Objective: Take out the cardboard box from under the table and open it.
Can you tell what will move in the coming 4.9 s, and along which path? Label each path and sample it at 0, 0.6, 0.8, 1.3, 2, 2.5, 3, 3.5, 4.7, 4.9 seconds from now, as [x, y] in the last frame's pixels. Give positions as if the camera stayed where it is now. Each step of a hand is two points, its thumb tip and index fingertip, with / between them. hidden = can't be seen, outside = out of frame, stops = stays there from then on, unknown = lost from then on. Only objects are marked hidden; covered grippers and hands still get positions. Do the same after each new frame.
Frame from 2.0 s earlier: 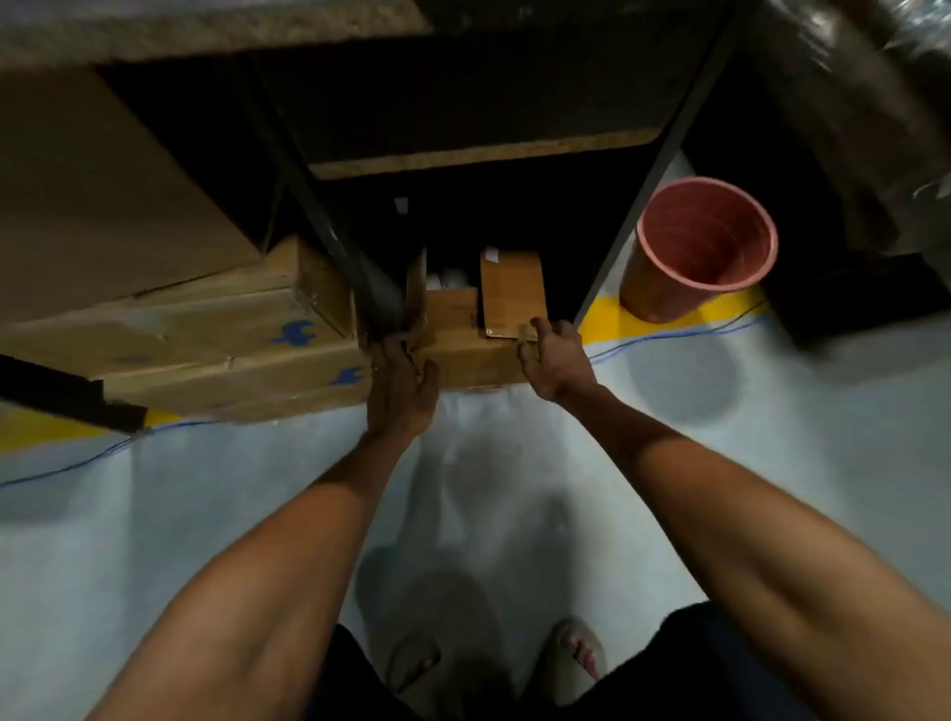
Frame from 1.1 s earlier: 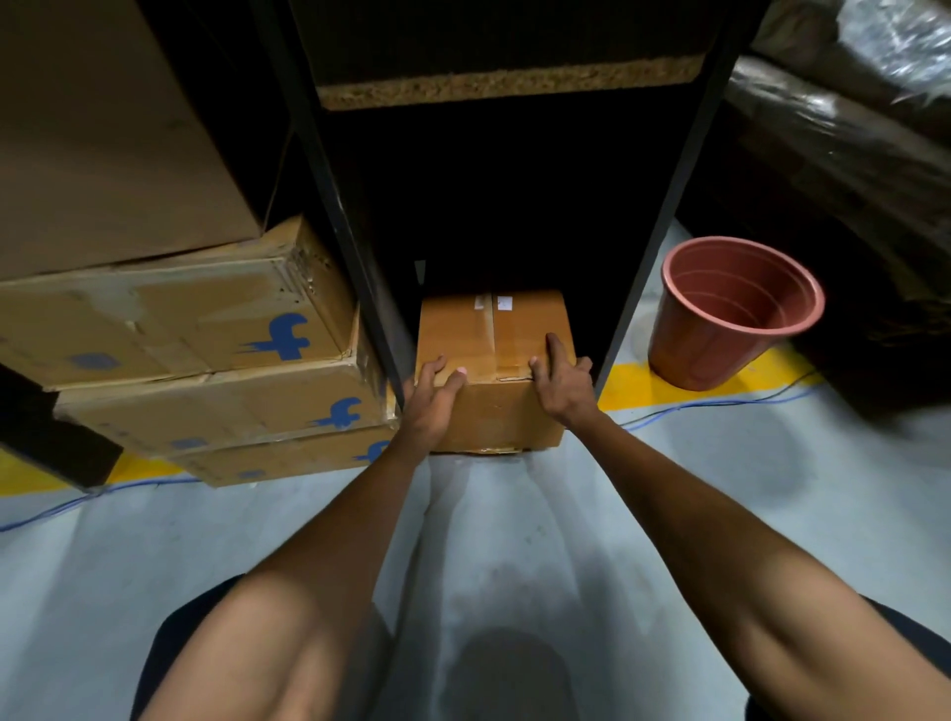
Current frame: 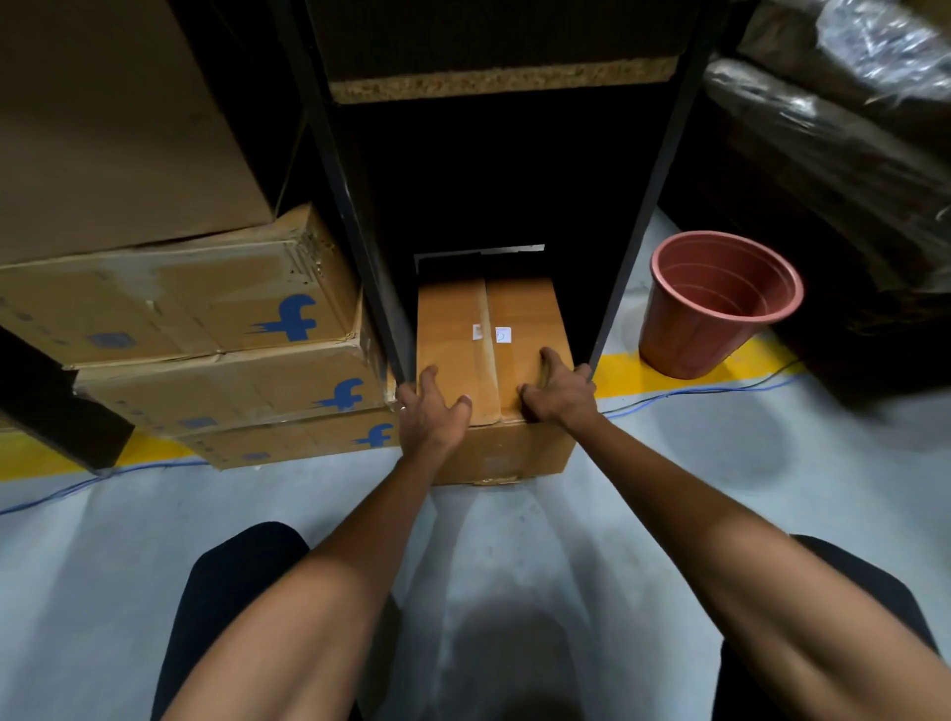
small brown cardboard box with flaps: [492, 378] [498, 391] [496, 391] [500, 396] [500, 407] [504, 442] [506, 446] [512, 470] [522, 491] [519, 489]
left hand: [466, 395]/[432, 367] [483, 389]/[426, 377] [493, 399]/[430, 373] [502, 436]/[435, 385] [501, 450]/[415, 406] [504, 461]/[412, 432] [506, 455]/[414, 411] [517, 468]/[410, 434] [474, 453]/[470, 390] [463, 453]/[467, 396]
right hand: [520, 387]/[547, 350] [519, 397]/[555, 365] [514, 398]/[555, 357] [519, 427]/[564, 371] [517, 420]/[564, 375] [524, 445]/[569, 397] [520, 438]/[560, 383] [510, 441]/[564, 397] [543, 443]/[552, 393] [556, 445]/[552, 392]

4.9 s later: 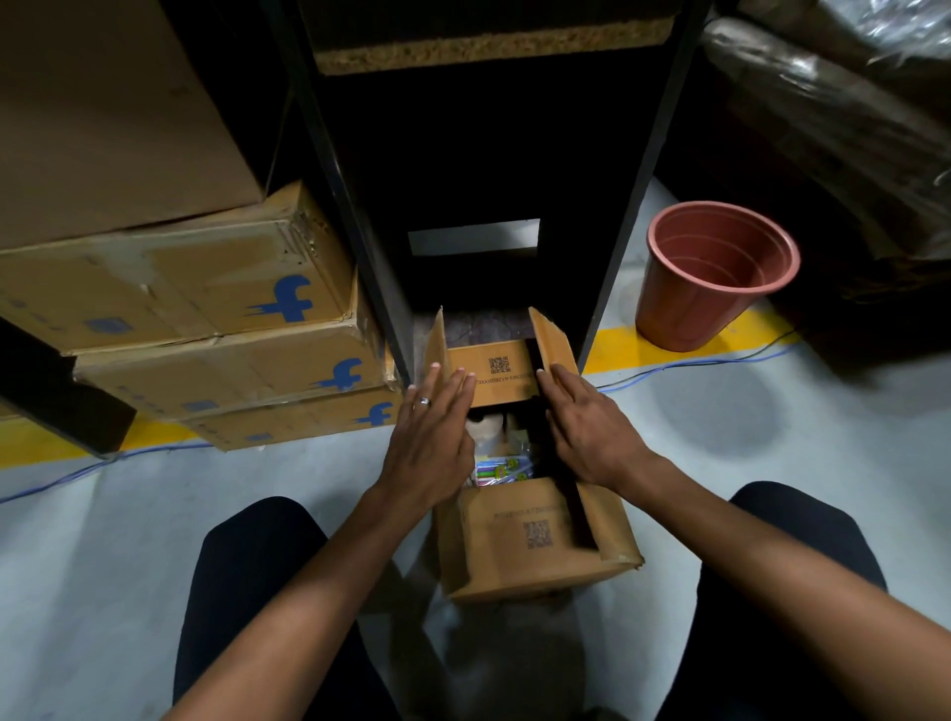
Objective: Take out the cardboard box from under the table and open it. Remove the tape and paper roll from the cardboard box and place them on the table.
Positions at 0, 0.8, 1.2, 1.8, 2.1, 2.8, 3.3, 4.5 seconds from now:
small brown cardboard box with flaps: [517, 461] [520, 461] [516, 461] [516, 460] [517, 459] [518, 468] [516, 482] [521, 488]
left hand: [462, 428]/[465, 372] [431, 450]/[398, 400] [430, 454]/[404, 406] [453, 481]/[455, 427] [454, 472]/[454, 423] [456, 458]/[448, 401] stops
right hand: [553, 418]/[548, 367] [624, 414]/[645, 366] [589, 420]/[616, 401] [567, 445]/[573, 410] [536, 468]/[550, 488] [560, 531]/[550, 529] [563, 620]/[519, 564] [516, 552]/[522, 524]

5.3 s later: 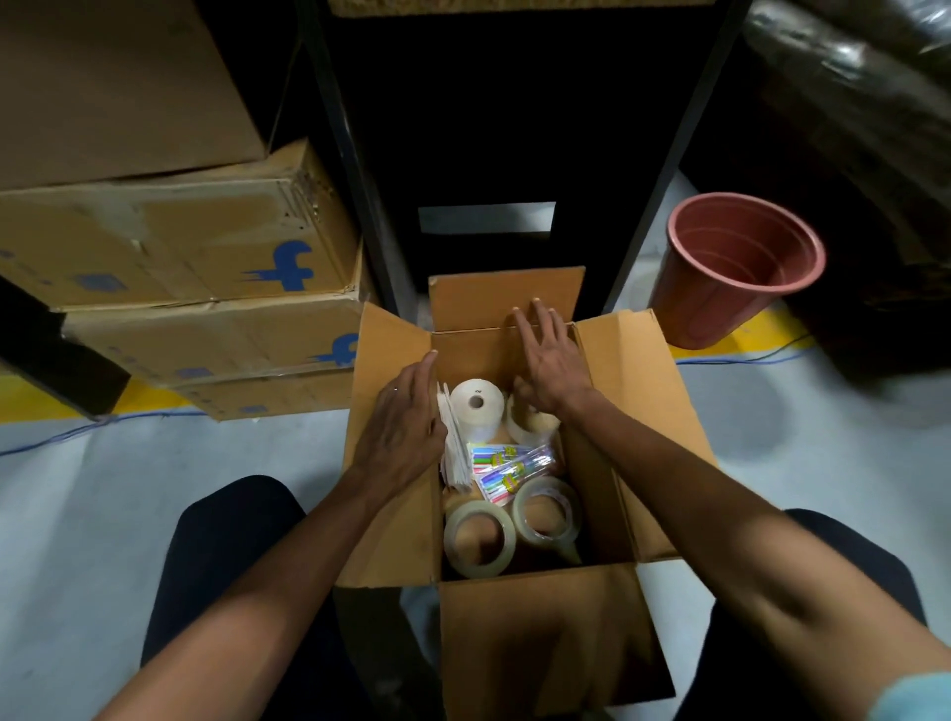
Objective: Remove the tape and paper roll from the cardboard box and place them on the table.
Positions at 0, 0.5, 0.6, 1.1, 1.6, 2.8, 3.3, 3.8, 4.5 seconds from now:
clear tape roll with brown core: [478, 538] [478, 538] [478, 538] [478, 538] [478, 538] [494, 527] [494, 531] [505, 529] [492, 422]
clear tape roll with white printed core: [545, 513] [545, 513] [545, 513] [545, 513] [545, 513] [540, 511] [539, 508] [541, 483] [538, 376]
left hand: [438, 418]/[431, 353] [437, 419]/[436, 365] [437, 421]/[436, 366] [438, 420]/[437, 373] [445, 426]/[443, 384] [509, 554]/[483, 498] [490, 555]/[489, 497] [522, 560]/[495, 500] [527, 473]/[483, 379]
right hand: [518, 382]/[525, 308] [516, 381]/[521, 313] [516, 382]/[521, 314] [527, 368]/[521, 318] [532, 369]/[531, 324] [547, 534]/[531, 467] [550, 528]/[530, 470] [554, 520]/[535, 443] [533, 421]/[554, 329]

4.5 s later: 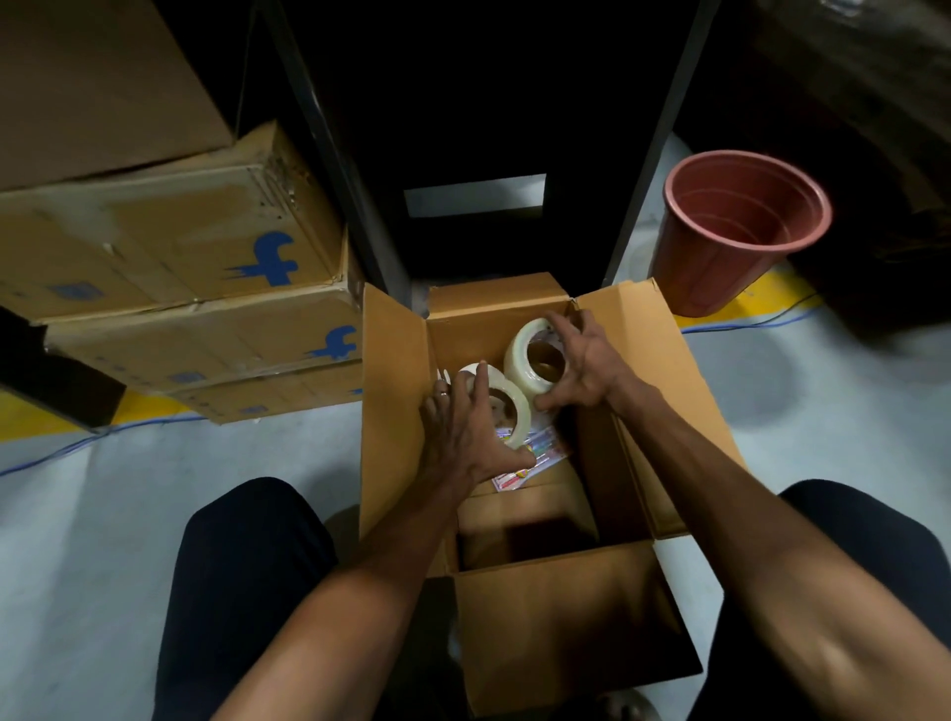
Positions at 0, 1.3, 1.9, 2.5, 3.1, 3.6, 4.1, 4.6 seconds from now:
clear tape roll with brown core: [493, 407] [240, 113] hidden outside outside outside outside outside
clear tape roll with white printed core: [538, 357] hidden hidden hidden outside outside outside outside

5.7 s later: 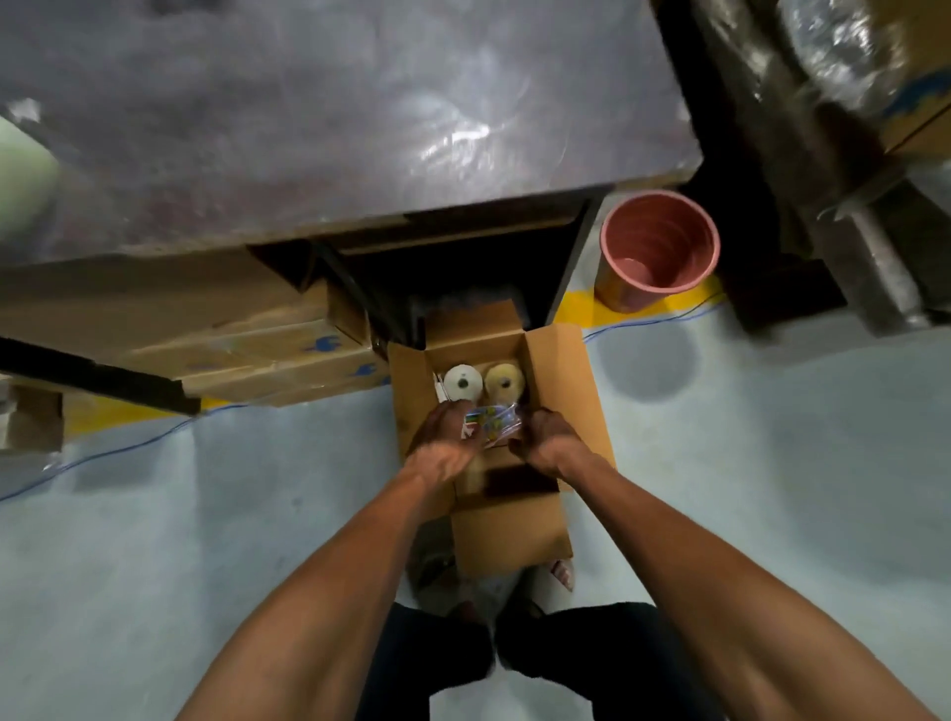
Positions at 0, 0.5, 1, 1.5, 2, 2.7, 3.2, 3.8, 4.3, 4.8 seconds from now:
white paper roll: [464, 384] [464, 384] [469, 387] [467, 386] [469, 389] [467, 387] [463, 412] [417, 416] [289, 260] [112, 123]
yellow-topped paper roll: [505, 382] [505, 382] [502, 385] [500, 386] [500, 393] [499, 389] [511, 407] [522, 406] [450, 229] [259, 83]
left hand: [482, 431]/[471, 409] [490, 405]/[477, 381] [485, 404]/[473, 368] [475, 409]/[456, 370] [478, 413]/[459, 376] [481, 412]/[458, 376] [487, 449]/[449, 393] [464, 500]/[372, 384] [322, 312]/[200, 202] [88, 133]/[5, 51]
right hand: [506, 448]/[514, 433] [505, 425]/[517, 407] [495, 407]/[506, 368] [494, 406]/[510, 365] [496, 412]/[512, 372] [502, 409]/[513, 371] [506, 452]/[525, 386] [511, 512]/[543, 354] [427, 323]/[461, 131] [206, 151]/outside

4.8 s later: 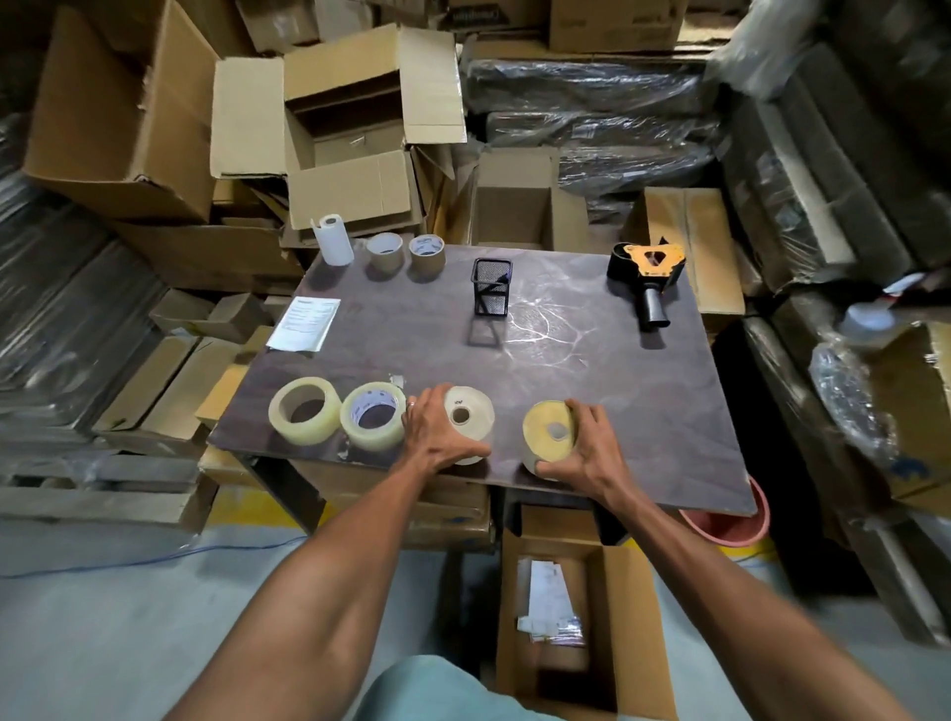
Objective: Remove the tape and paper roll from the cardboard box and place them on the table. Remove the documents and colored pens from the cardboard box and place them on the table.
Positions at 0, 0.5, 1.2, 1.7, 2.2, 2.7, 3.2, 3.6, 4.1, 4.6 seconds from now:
yellow-topped paper roll: [551, 433] [526, 427] [526, 430] [526, 432] [526, 432] [526, 432] [526, 432] [526, 432] hidden hidden
left hand: [489, 449]/[452, 397] [476, 442]/[446, 392] [470, 449]/[445, 392] [461, 469]/[417, 390] [496, 564]/[493, 543] [577, 682]/[577, 659] [598, 643]/[590, 623] [572, 632]/[564, 610] [553, 623]/[537, 593] [537, 622]/[528, 591]
right hand: [537, 470]/[566, 408] [506, 459]/[541, 399] [511, 463]/[546, 402] [526, 476]/[560, 423] [587, 543]/[594, 517] [656, 673]/[657, 663] [634, 653]/[636, 652] [600, 636]/[601, 632] [568, 622]/[573, 611] [556, 600]/[563, 592]

